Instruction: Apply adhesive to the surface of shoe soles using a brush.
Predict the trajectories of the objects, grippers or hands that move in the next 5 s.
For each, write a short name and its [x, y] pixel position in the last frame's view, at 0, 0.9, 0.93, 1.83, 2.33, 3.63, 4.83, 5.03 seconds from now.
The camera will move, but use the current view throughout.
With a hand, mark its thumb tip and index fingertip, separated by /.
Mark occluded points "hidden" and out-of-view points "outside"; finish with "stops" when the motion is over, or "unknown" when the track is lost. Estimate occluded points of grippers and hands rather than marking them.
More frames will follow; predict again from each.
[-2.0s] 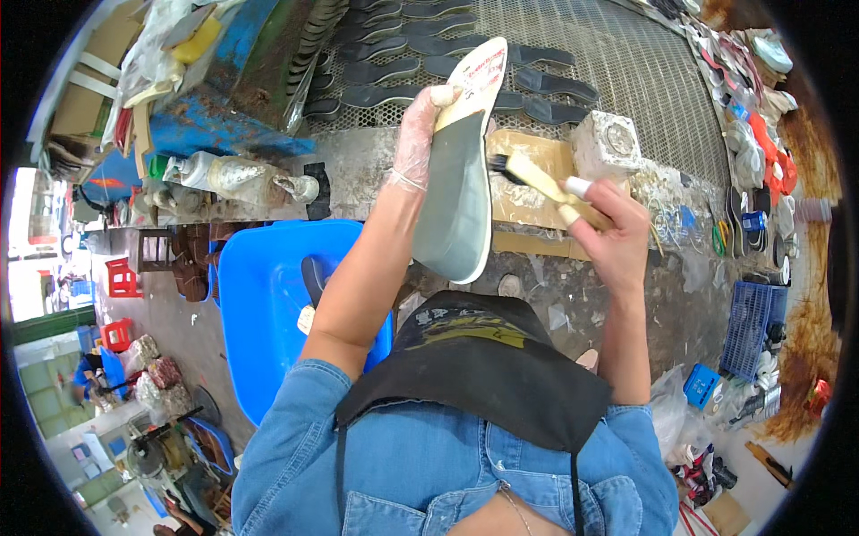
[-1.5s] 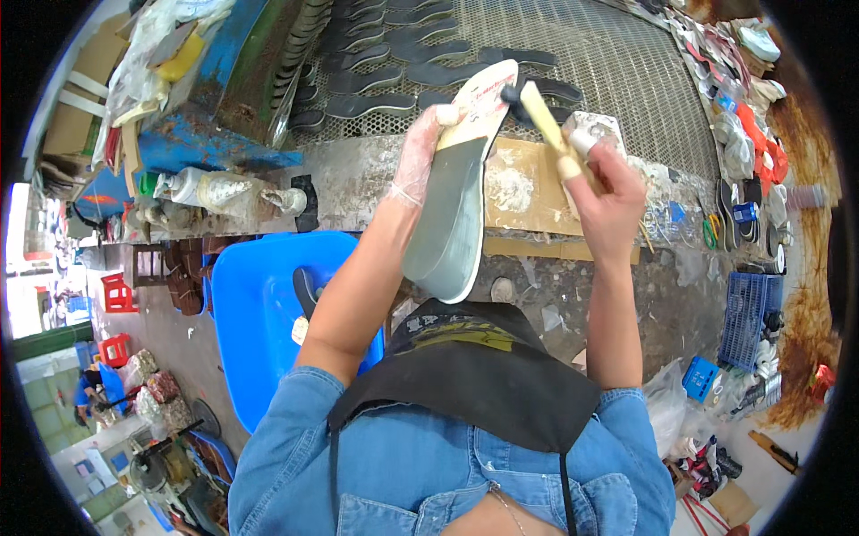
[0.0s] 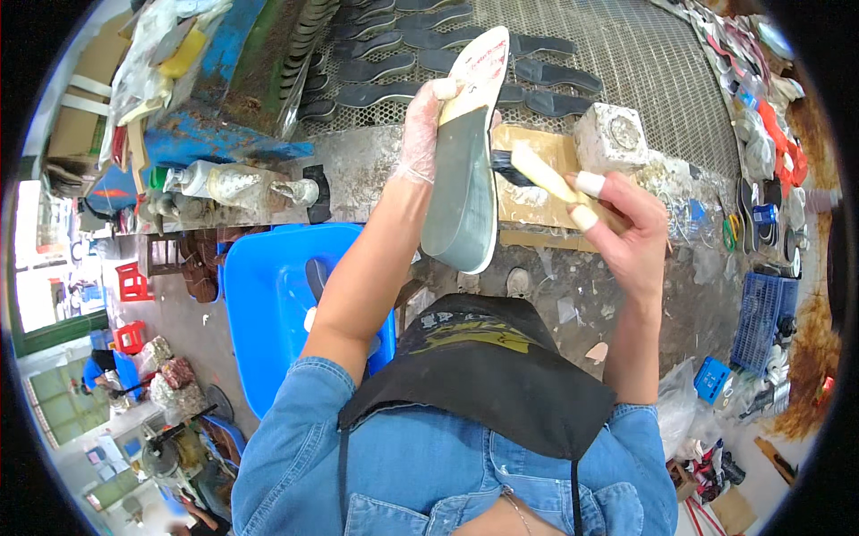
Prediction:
wooden-handled glue brush: [557, 186] [549, 188] [552, 187] [592, 130] [586, 102] [560, 154] [621, 180] [583, 124]
grey and white wedge sole with black face: [466, 150] [440, 113] [441, 111] [471, 92] [495, 146] [463, 148] [486, 162] [495, 166]
left hand: [451, 81]/[477, 87] [391, 69]/[414, 65] [390, 70]/[413, 62] [409, 88]/[417, 70] [424, 158]/[386, 97] [449, 151]/[471, 119] [464, 126]/[495, 123] [468, 125]/[505, 119]
right hand: [573, 210]/[574, 176] [553, 218]/[556, 187] [554, 217]/[560, 186] [553, 138]/[573, 124] [522, 148]/[564, 93] [564, 177]/[573, 145] [613, 217]/[619, 195] [593, 161]/[600, 129]

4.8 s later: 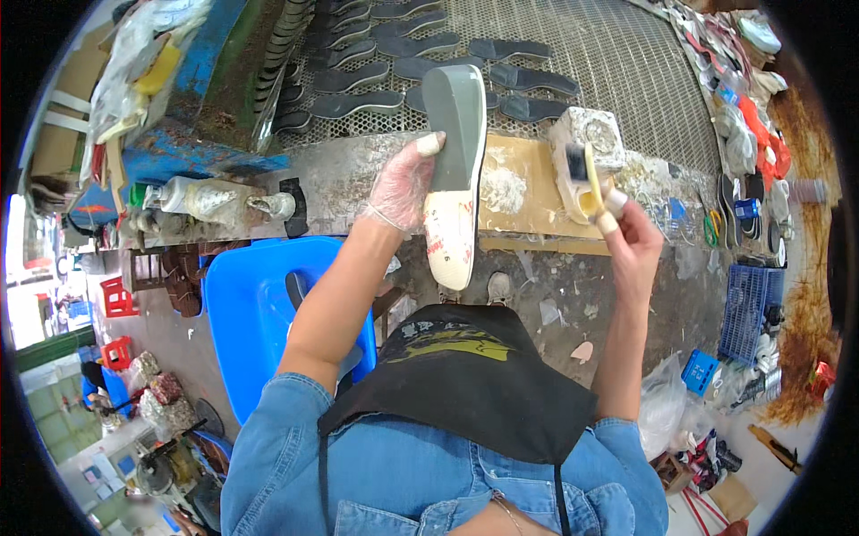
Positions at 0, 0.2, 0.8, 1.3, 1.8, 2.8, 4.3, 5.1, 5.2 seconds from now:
wooden-handled glue brush: [595, 185] [552, 131] [534, 211] [523, 193] [496, 251] [513, 169] [519, 132] [495, 219] [496, 194]
grey and white wedge sole with black face: [455, 174] [463, 178] [432, 158] [408, 150] [400, 114] [403, 128] [417, 157] [400, 112] [403, 109]
left hand: [431, 139]/[464, 134] [434, 139]/[473, 130] [412, 115]/[446, 115] [412, 100]/[430, 99] [385, 70]/[410, 77] [396, 74]/[419, 77] [410, 113]/[422, 97] [377, 71]/[395, 68] [375, 69]/[394, 65]
right hand: [587, 223]/[593, 200] [563, 169]/[570, 136] [549, 224]/[547, 188] [551, 195]/[554, 161] [520, 250]/[515, 215] [537, 188]/[536, 153] [542, 182]/[548, 147] [505, 252]/[503, 218] [509, 232]/[511, 199]

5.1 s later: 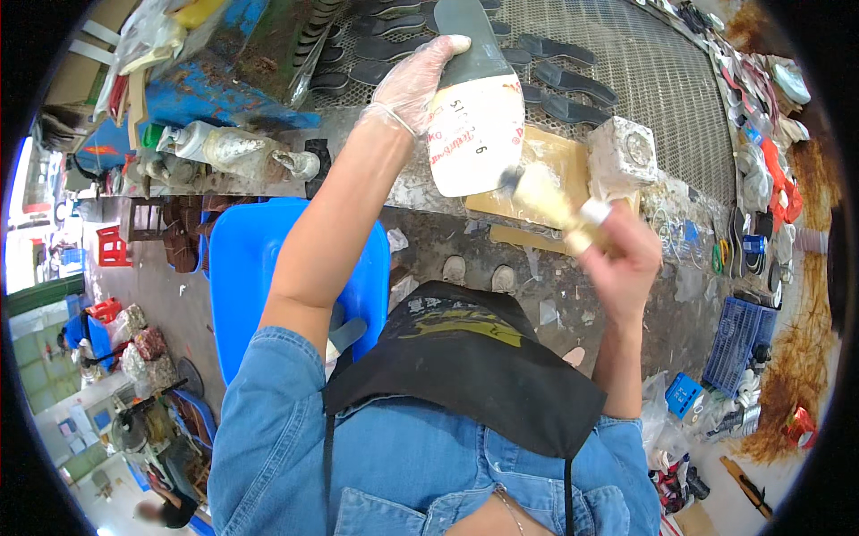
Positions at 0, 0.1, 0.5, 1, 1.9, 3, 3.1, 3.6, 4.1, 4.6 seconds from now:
wooden-handled glue brush: [558, 209] [563, 185] [642, 150] [573, 90] [597, 208] [617, 151] [599, 154] [586, 144] [565, 152] [646, 210]
grey and white wedge sole with black face: [475, 87] [478, 85] [486, 119] [514, 172] [514, 189] [524, 196] [519, 200] [505, 179] [510, 201] [488, 177]
left hand: [461, 42]/[477, 44] [460, 39]/[476, 40] [472, 132]/[476, 103] [461, 187]/[470, 148] [527, 174]/[534, 172] [537, 183]/[545, 175] [532, 189]/[537, 180] [517, 167]/[523, 160] [519, 182]/[525, 180] [494, 162]/[495, 153]
right hand: [561, 242]/[567, 210] [568, 224]/[577, 193] [619, 172]/[616, 163] [547, 153]/[547, 143] [603, 224]/[608, 201] [611, 181]/[619, 163] [600, 186]/[607, 168] [597, 175]/[606, 155] [583, 176]/[589, 159] [648, 230]/[659, 217]

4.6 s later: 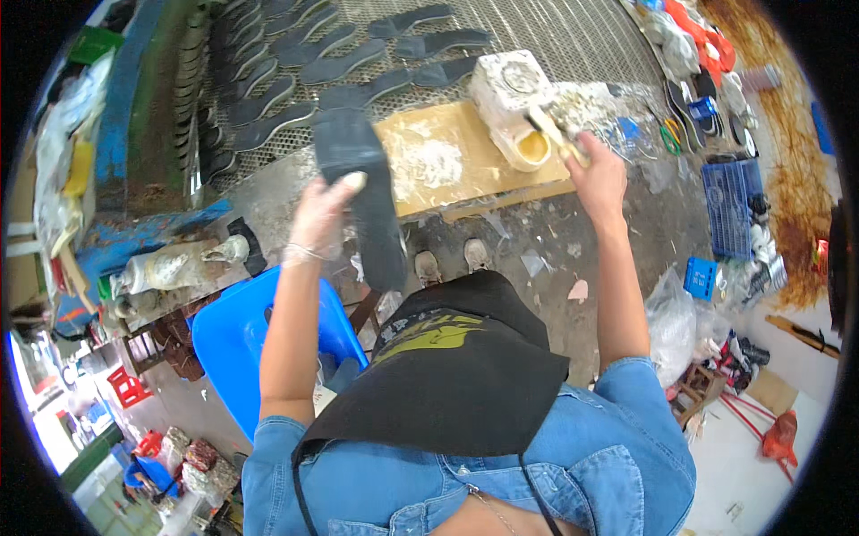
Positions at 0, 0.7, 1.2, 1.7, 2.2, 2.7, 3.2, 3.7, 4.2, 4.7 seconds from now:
wooden-handled glue brush: [557, 137] [553, 177] [482, 118] [462, 164] [505, 119] [403, 80] [413, 89] [395, 106] [446, 109] [502, 127]
grey and white wedge sole with black face: [366, 194] [380, 170] [389, 155] [359, 141] [301, 114] [351, 159] [358, 198] [367, 196] [368, 181] [383, 143]
left hand: [362, 179]/[365, 167] [369, 150]/[373, 138] [371, 139]/[378, 124] [332, 118]/[340, 113] [267, 112]/[268, 99] [363, 231]/[374, 222] [357, 182]/[341, 146] [346, 172]/[323, 143] [326, 127]/[330, 114] [354, 69]/[353, 72]
right hand: [568, 157]/[575, 138] [561, 193]/[562, 179] [506, 155]/[504, 124] [496, 185]/[478, 153] [503, 149]/[503, 123] [386, 123]/[400, 77] [410, 117]/[423, 89] [427, 132]/[418, 103] [476, 142]/[466, 111] [533, 141]/[519, 117]

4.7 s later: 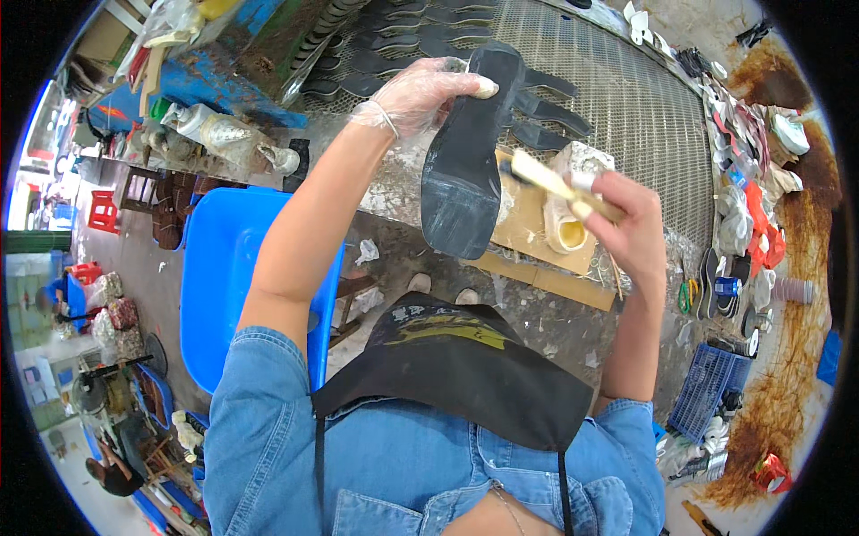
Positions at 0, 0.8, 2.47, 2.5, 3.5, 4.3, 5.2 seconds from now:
wooden-handled glue brush: [561, 188] [562, 100] [659, 159] [645, 149] [396, 187] [558, 222] [561, 258]
grey and white wedge sole with black face: [470, 150] [495, 81] [533, 57] stops
green and white wedge sole: hidden hidden hidden hidden [254, 291] [446, 213] [439, 195]
left hand: [490, 85]/[485, 87] [519, 35]/[511, 48] [445, 78]/[450, 84] [431, 93]/[436, 97] [253, 292]/[245, 285] [438, 206]/[449, 196] [434, 199]/[442, 177]
right hand: [577, 210]/[577, 188] [588, 104]/[588, 88] [660, 168]/[655, 158] [643, 161]/[637, 151] [402, 204]/[399, 195] [541, 245]/[549, 235] [569, 269]/[579, 262]

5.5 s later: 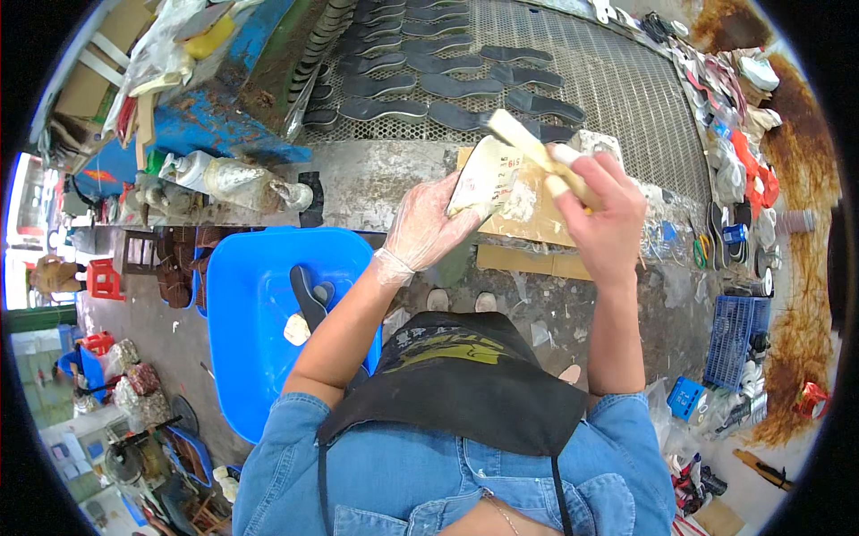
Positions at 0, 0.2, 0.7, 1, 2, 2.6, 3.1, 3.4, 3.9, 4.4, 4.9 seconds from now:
wooden-handled glue brush: [540, 154] [544, 148] [496, 138] [531, 140] [600, 235] [554, 160] [509, 206] [502, 202] [502, 195] [499, 183] [483, 199]
green and white wedge sole: [474, 208] [454, 207] [452, 204] [432, 195] [433, 196] [465, 191] [432, 174] [419, 168] [410, 173] [421, 180] [403, 168]
left hand: [480, 212]/[478, 183] [464, 212]/[462, 181] [452, 209]/[450, 180] [423, 188]/[436, 164] [418, 155]/[432, 163] [454, 168]/[470, 154] [409, 131]/[437, 125] [395, 121]/[423, 116] [386, 120]/[418, 120] [408, 119]/[440, 124] [396, 110]/[418, 116]
right hand: [563, 185]/[564, 152] [557, 178]/[554, 145] [528, 176]/[528, 151] [548, 180]/[550, 155] [606, 251]/[614, 240] [568, 188]/[567, 159] [534, 219]/[524, 188] [531, 210]/[517, 180] [515, 216]/[509, 184] [522, 195]/[524, 160] [498, 220]/[493, 191]

